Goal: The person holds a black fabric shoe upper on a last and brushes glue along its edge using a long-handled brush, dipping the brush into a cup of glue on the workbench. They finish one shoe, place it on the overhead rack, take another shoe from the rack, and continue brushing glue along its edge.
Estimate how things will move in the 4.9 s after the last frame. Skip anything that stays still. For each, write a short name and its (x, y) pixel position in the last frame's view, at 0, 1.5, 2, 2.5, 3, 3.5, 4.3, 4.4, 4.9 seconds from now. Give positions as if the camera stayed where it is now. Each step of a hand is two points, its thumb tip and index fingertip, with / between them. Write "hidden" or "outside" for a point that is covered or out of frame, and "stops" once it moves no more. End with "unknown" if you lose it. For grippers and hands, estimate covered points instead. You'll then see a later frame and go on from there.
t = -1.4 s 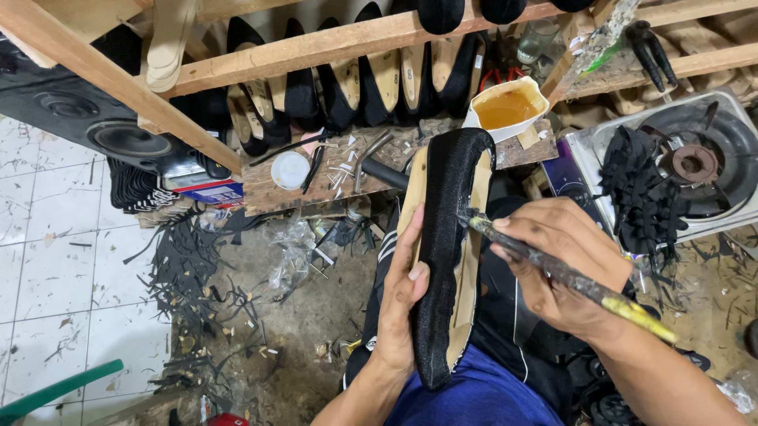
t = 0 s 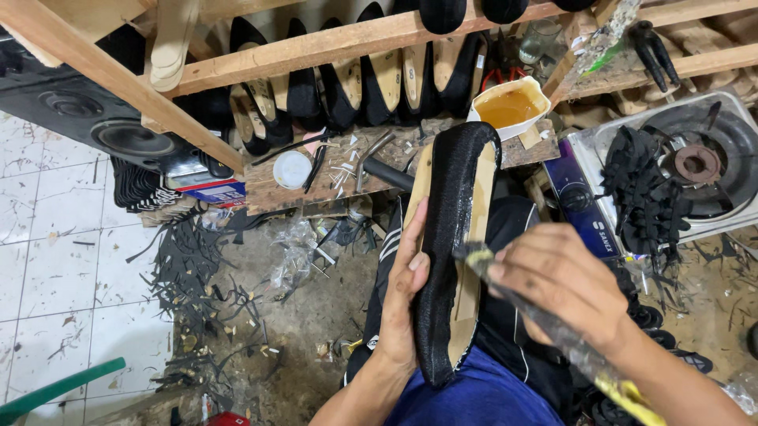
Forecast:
black fabric shoe on a last: (455, 251) (436, 258) (441, 231) (456, 220) (461, 227) (462, 229) stops
long-handled glue brush with yellow end: (559, 336) (537, 81) (572, 89) (578, 249) (595, 225) (595, 264) (584, 326) (595, 312) (569, 352)
left hand: (421, 262)/(429, 201) (393, 263)/(411, 213) (402, 235)/(419, 184) (425, 237)/(423, 176) (432, 252)/(431, 186) (433, 249)/(430, 182) (428, 247)/(430, 182) (429, 246)/(430, 182) (431, 237)/(436, 186)
right hand: (490, 281)/(495, 264) (519, 111)/(533, 105) (538, 121)/(545, 116) (503, 229)/(511, 206) (514, 220)/(518, 198) (507, 247)/(512, 227) (502, 278)/(508, 266) (513, 272)/(517, 258) (492, 284)/(495, 272)

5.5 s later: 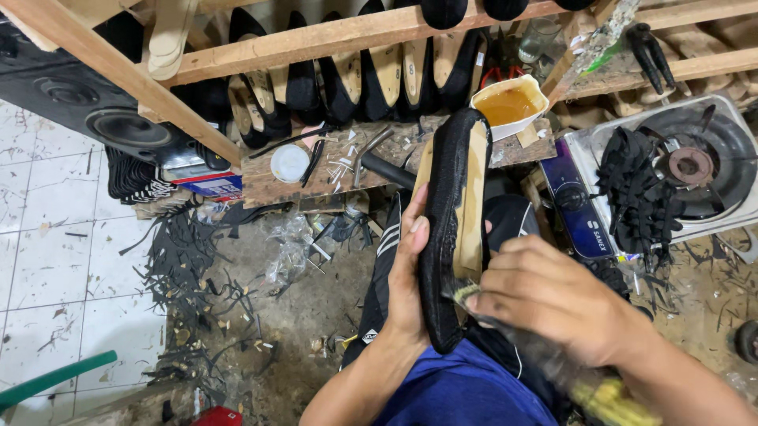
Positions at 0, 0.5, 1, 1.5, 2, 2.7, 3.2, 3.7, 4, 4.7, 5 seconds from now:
black fabric shoe on a last: (455, 230) (433, 239) (432, 223) (455, 212) (462, 219) (469, 221) (474, 224) (476, 226) stops
long-handled glue brush with yellow end: (550, 360) (540, 84) (555, 83) (559, 235) (574, 216) (571, 318) (569, 337) (572, 333) (569, 339) (539, 378) (552, 389)
left hand: (420, 227)/(430, 182) (390, 238)/(413, 191) (389, 220)/(421, 178) (421, 213)/(428, 168) (428, 220)/(438, 175) (429, 217)/(450, 176) (433, 213)/(456, 173) (438, 205)/(474, 178) (440, 208)/(472, 174) stops
right hand: (505, 315)/(488, 294) (521, 106)/(534, 100) (533, 105)/(544, 101) (490, 217)/(500, 195) (502, 224)/(506, 205) (502, 266)/(505, 250) (500, 277)/(499, 261) (504, 284)/(500, 267) (502, 294)/(498, 271) (504, 332)/(494, 315) (505, 330)/(493, 321)

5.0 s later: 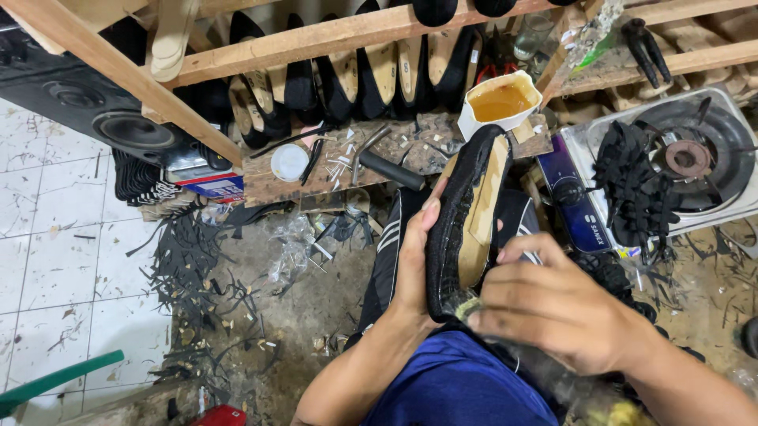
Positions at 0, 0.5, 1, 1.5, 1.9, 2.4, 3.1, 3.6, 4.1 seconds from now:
black fabric shoe on a last: (467, 224) (466, 235) (437, 261) (418, 247) (420, 233) (449, 225) (479, 218) stops
long-handled glue brush with yellow end: (540, 372) (543, 299) (614, 84) (527, 75) (549, 71) (625, 153) (641, 264) (624, 299) (616, 296)
left hand: (434, 200)/(462, 168) (431, 214)/(462, 190) (399, 242)/(428, 221) (442, 290)/(376, 216) (440, 276)/(394, 198) (486, 259)/(428, 204) (511, 254)/(463, 206) (510, 256)/(462, 201) (514, 256)/(465, 196)
right hand: (495, 316)/(482, 306) (511, 292)/(495, 282) (562, 102)/(561, 96) (513, 106)/(525, 102) (532, 107)/(547, 103) (550, 175)/(556, 164) (528, 264)/(538, 238) (522, 270)/(530, 248) (526, 245)/(530, 236)

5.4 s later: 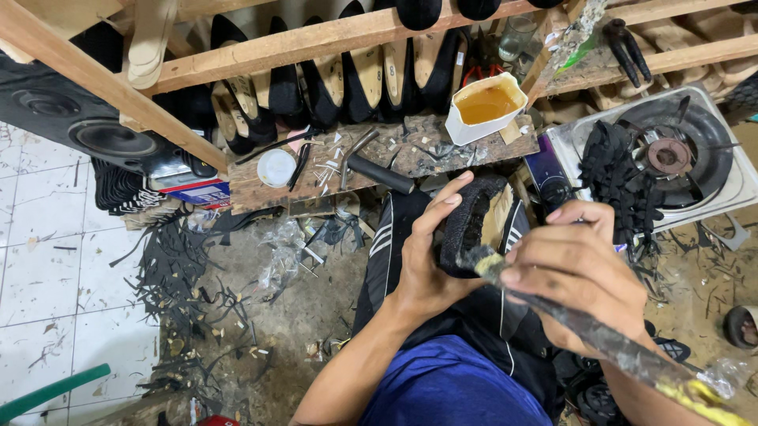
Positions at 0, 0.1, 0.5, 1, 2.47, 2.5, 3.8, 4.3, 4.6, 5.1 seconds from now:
black fabric shoe on a last: (478, 227) (476, 227) (480, 234) (481, 238) (485, 270) (486, 272) (464, 285) (468, 286) (456, 288) (435, 294)
long-handled glue brush with yellow end: (604, 341) (609, 332) (611, 339) (611, 330) (603, 320) (611, 320) (559, 332) (589, 303) (606, 329) (666, 265)
left hand: (508, 269)/(458, 200) (509, 268)/(457, 198) (510, 275)/(461, 200) (510, 282)/(469, 200) (505, 310)/(481, 211) (504, 311)/(482, 212) (465, 278)/(459, 202) (468, 291)/(462, 209) (443, 285)/(455, 219) (395, 298)/(437, 255)
right hand: (509, 287)/(511, 272) (504, 278)/(509, 272) (506, 280)/(515, 265) (512, 270)/(517, 260) (524, 265)/(515, 252) (531, 262)/(518, 250) (505, 274)/(500, 256) (508, 266)/(510, 223) (510, 309)/(510, 288) (635, 272)/(647, 258)

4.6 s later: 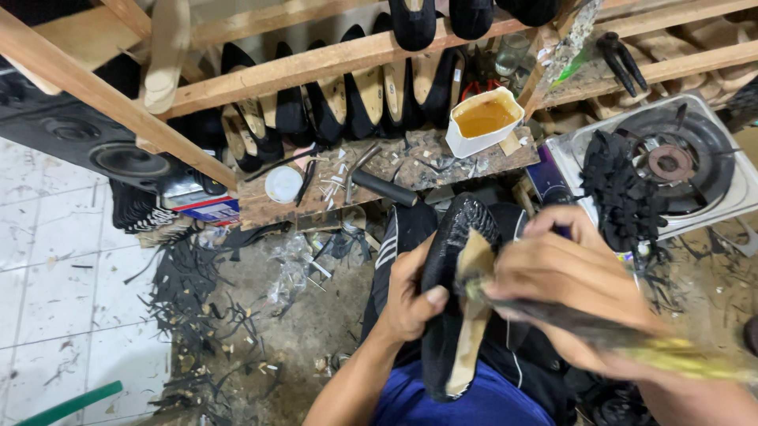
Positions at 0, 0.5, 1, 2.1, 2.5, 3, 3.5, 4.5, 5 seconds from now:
black fabric shoe on a last: (458, 296) (438, 303) (441, 292) (413, 280) (404, 295) (420, 272) (433, 279) (438, 289) (441, 293)
long-handled glue brush with yellow end: (604, 331) (661, 267) (620, 310) (623, 73) (513, 92) (529, 99) (552, 228) (582, 245) (581, 237)
left hand: (446, 293)/(456, 228) (398, 307)/(440, 264) (424, 321)/(438, 234) (361, 234)/(410, 220) (361, 273)/(389, 250) (394, 257)/(392, 224) (413, 276)/(405, 230) (416, 291)/(413, 239) (418, 294)/(417, 240)
right hand: (510, 314)/(509, 293) (631, 274)/(643, 261) (546, 289)/(559, 264) (559, 93)/(560, 85) (500, 119)/(511, 114) (508, 127)/(517, 120) (474, 220)/(480, 195) (486, 237)/(488, 215) (486, 226)/(491, 209)

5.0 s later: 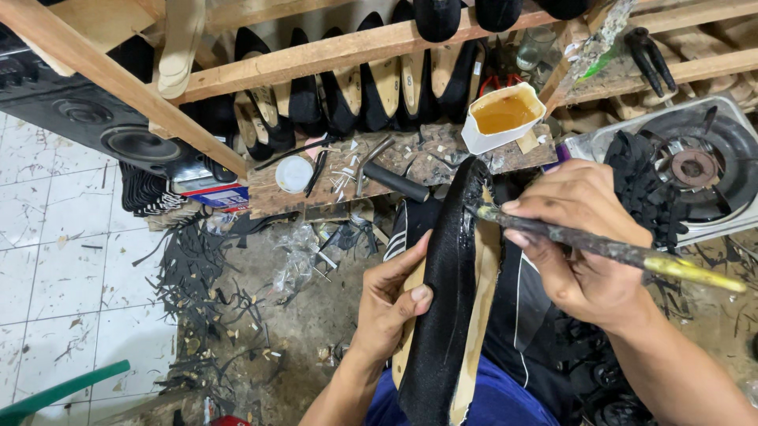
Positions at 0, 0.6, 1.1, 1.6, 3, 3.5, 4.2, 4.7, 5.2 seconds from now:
black fabric shoe on a last: (452, 293) (450, 292) (448, 291) (447, 291) (428, 234) (441, 236) stops
long-handled glue brush with yellow end: (606, 247) (582, 306) (581, 331) (562, 347) (555, 101) (563, 221) (567, 239) (572, 271) (564, 304)
left hand: (429, 294)/(429, 238) (422, 285)/(426, 235) (421, 277)/(428, 227) (423, 270)/(429, 224) (402, 237)/(409, 207) (421, 247)/(416, 200) (427, 260)/(421, 206) stops
right hand: (505, 230)/(512, 213) (502, 266)/(507, 249) (497, 279)/(497, 265) (494, 296)/(491, 279) (527, 130)/(532, 120) (489, 227)/(493, 204) (489, 227)/(494, 209) (494, 254)/(498, 235) (491, 272)/(494, 259)

